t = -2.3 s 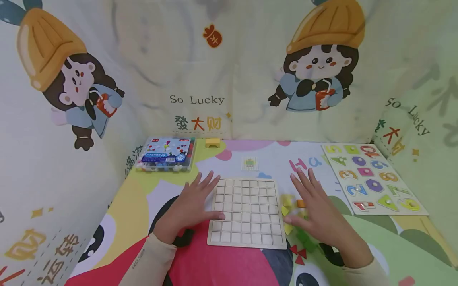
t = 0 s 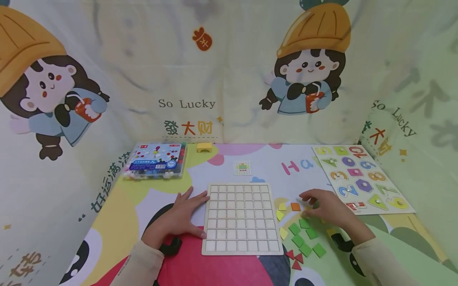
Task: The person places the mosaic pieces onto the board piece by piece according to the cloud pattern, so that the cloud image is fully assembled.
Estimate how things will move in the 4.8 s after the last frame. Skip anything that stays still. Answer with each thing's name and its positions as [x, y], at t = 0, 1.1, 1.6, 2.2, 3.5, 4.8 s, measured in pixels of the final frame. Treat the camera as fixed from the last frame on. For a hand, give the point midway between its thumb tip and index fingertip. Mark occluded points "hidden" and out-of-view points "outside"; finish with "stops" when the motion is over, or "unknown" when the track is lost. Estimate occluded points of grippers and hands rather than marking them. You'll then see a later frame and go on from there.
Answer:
orange square tile: [296, 207] [295, 208] [294, 208] [280, 197] [239, 196] [239, 196]
right hand: [302, 209] [295, 211] [295, 212] [282, 201] [239, 200] [309, 212]

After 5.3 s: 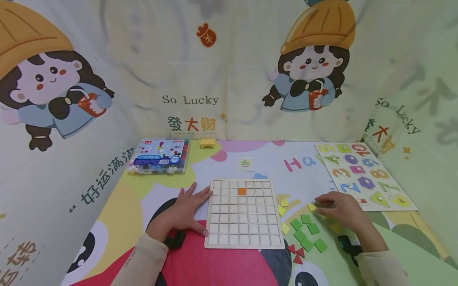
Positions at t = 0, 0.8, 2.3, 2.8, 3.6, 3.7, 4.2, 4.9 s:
yellow quarter-circle tile: [312, 207] [312, 206] [290, 193] [255, 187] [249, 191] stops
right hand: [316, 210] [311, 211] [288, 198] [254, 192] [248, 196] [248, 196] [247, 197] [308, 201]

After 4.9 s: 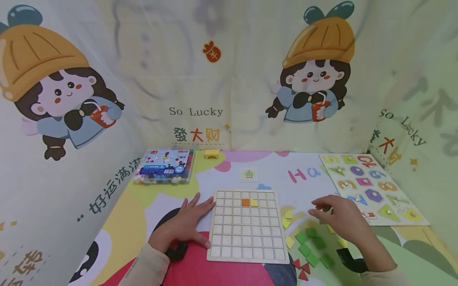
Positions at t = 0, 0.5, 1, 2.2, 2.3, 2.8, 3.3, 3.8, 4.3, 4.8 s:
yellow quarter-circle tile: [332, 227] [332, 227] [332, 227] [331, 226] [332, 226] [325, 218] [302, 208] [270, 209] [263, 210] [262, 210]
right hand: [312, 211] [342, 217] [334, 224] [331, 230] [331, 230] [324, 223] [301, 212] [269, 214] [262, 216] [262, 216]

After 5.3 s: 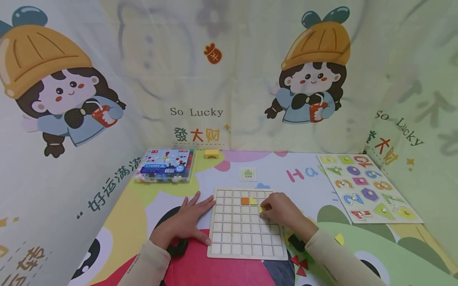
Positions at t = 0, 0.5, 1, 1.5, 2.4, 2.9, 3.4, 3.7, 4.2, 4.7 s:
yellow quarter-circle tile: [339, 238] [339, 238] [339, 238] [339, 238] [339, 237] [338, 236] [328, 227] [306, 219] [273, 218] [265, 217]
right hand: [261, 214] [300, 208] [339, 226] [344, 238] [338, 243] [338, 243] [327, 233] [304, 225] [271, 224] [264, 223]

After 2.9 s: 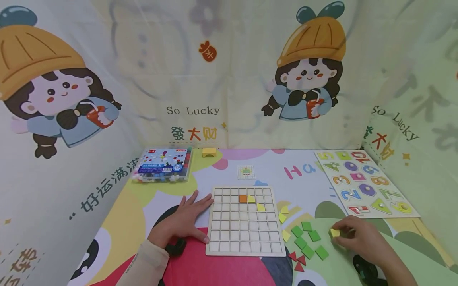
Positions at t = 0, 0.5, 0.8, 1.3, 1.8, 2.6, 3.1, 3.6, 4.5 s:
yellow quarter-circle tile: [335, 232] [325, 224] [303, 216] [270, 215] [263, 215] stops
right hand: [335, 239] [324, 229] [301, 222] [268, 221] [261, 221] [260, 221] [257, 222] [258, 225] [263, 219]

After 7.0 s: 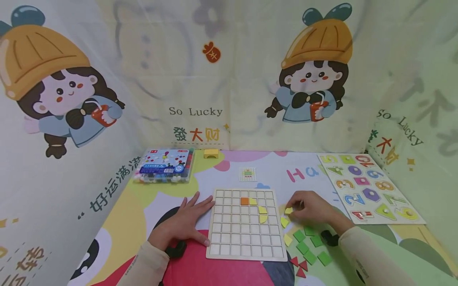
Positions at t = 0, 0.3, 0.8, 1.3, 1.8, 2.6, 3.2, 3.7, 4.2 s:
yellow quarter-circle tile: [288, 211] [282, 201] [254, 197] [237, 199] stops
right hand: [290, 215] [283, 204] [255, 200] [236, 204] [235, 205] [239, 202] [275, 204] [286, 218] [283, 226]

